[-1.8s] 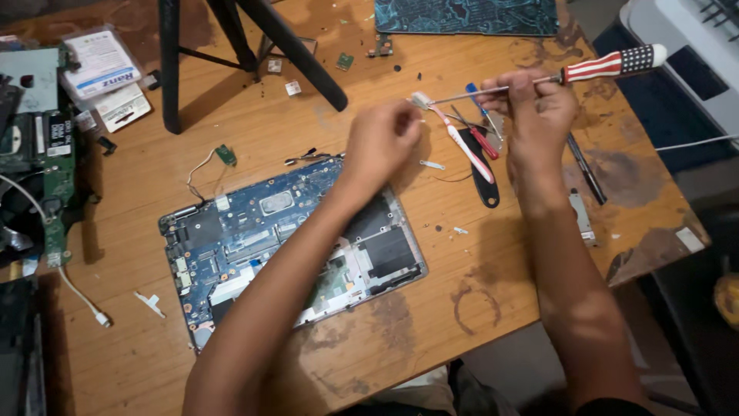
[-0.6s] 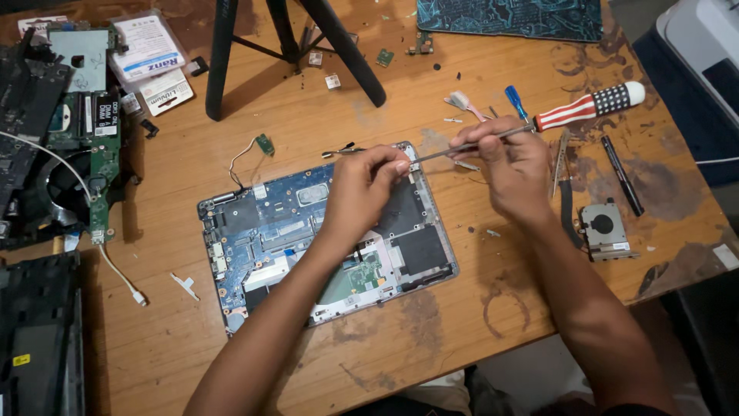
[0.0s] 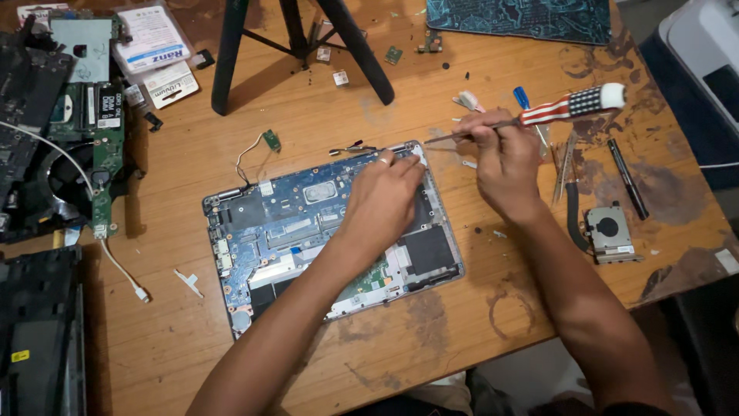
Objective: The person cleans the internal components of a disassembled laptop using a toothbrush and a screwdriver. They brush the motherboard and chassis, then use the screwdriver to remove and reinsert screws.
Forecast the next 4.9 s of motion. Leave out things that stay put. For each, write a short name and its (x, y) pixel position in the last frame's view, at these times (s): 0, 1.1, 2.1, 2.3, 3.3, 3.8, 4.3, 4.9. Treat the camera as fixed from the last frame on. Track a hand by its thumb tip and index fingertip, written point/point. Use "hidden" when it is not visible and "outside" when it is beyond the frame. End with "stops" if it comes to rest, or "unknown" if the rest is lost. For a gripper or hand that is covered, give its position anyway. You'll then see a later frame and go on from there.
screwdriver with stars-and-stripes handle: (528, 118) (513, 115) (439, 75) (441, 78) (450, 67) (475, 77) (453, 83) (448, 82)
left hand: (406, 191)/(420, 165) (403, 200)/(420, 167) (402, 203)/(419, 166) (402, 160)/(402, 152) (435, 125)/(432, 114) (436, 127)/(441, 114) (427, 121)/(435, 113) (425, 118)/(435, 117)
right hand: (476, 122)/(469, 127) (465, 119)/(457, 127) (412, 114)/(432, 111) (410, 106)/(435, 113) (430, 99)/(426, 93) (449, 101)/(448, 93) (438, 104)/(442, 85) (429, 101)/(438, 91)

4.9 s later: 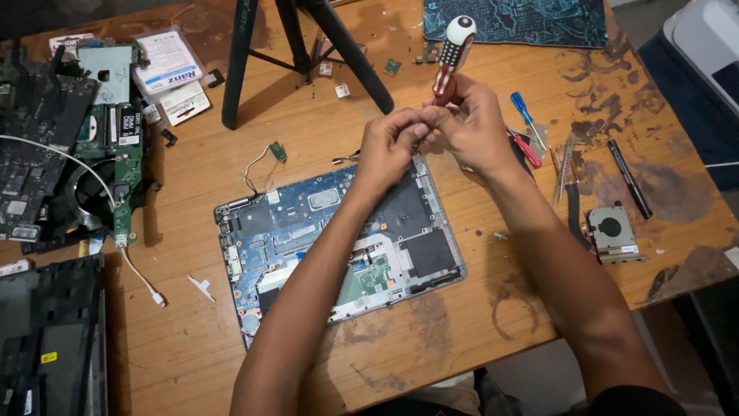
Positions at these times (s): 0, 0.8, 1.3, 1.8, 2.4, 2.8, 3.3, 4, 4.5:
screwdriver with stars-and-stripes handle: (441, 90) (483, 107) (474, 113) (458, 132) (454, 125) (454, 132) (456, 132) (463, 133) (457, 128)
left hand: (422, 125)/(432, 123) (381, 140)/(385, 134) (389, 150)/(393, 148) (436, 160)/(435, 145) (429, 158)/(435, 147) (438, 161)/(433, 153) (436, 166)/(438, 159) (438, 165)/(435, 164) (432, 161)/(427, 161)
right hand: (424, 109)/(432, 99) (471, 121)/(470, 120) (460, 128)/(459, 120) (430, 146)/(446, 124) (436, 150)/(439, 123) (441, 150)/(440, 139) (438, 154)/(446, 140) (444, 150)/(451, 139) (439, 145)/(446, 132)

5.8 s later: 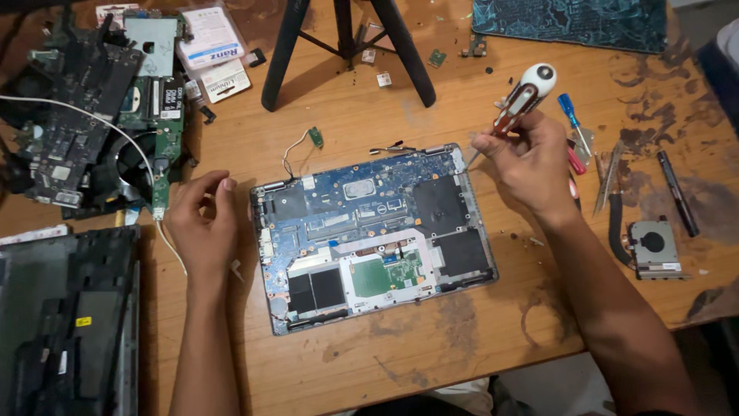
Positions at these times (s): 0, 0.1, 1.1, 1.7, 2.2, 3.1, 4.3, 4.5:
screwdriver with stars-and-stripes handle: (502, 125) (497, 130) (567, 113) (640, 61) (597, 84) (613, 103) (605, 107) (610, 108)
left hand: (227, 181)/(223, 174) (229, 181)/(228, 173) (321, 249)/(318, 239) (278, 215)/(264, 213) (268, 212)/(255, 212) (264, 207)/(251, 197) (258, 204)/(247, 197) (252, 204)/(240, 196)
right hand: (480, 138)/(492, 125) (482, 145)/(492, 135) (550, 112)/(554, 115) (634, 73)/(648, 89) (598, 99)/(615, 104) (615, 121)/(619, 119) (597, 121)/(620, 138) (605, 119)/(624, 125)

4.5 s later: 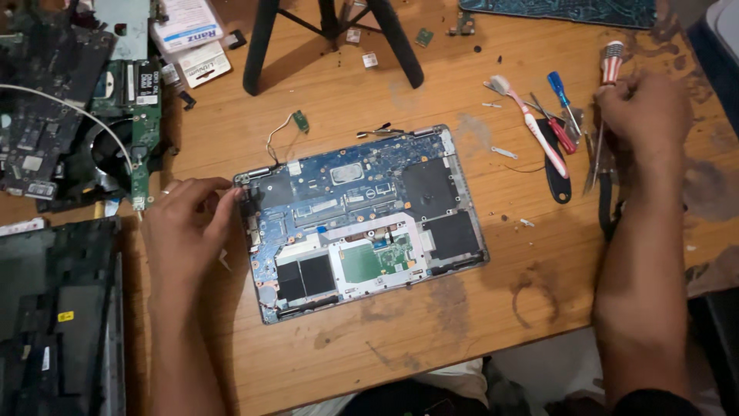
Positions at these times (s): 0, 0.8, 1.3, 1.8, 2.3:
screwdriver with stars-and-stripes handle: (608, 82) (596, 81) (566, 72) stops
left hand: (238, 192)/(225, 185) (239, 189)/(228, 184) (241, 190)/(227, 186) (242, 194)/(229, 188) (256, 196)/(244, 193)
right hand: (603, 95)/(621, 101) (611, 78)/(627, 93) (518, 100)/(529, 94) (490, 102)/(490, 96) (485, 96)/(490, 96)

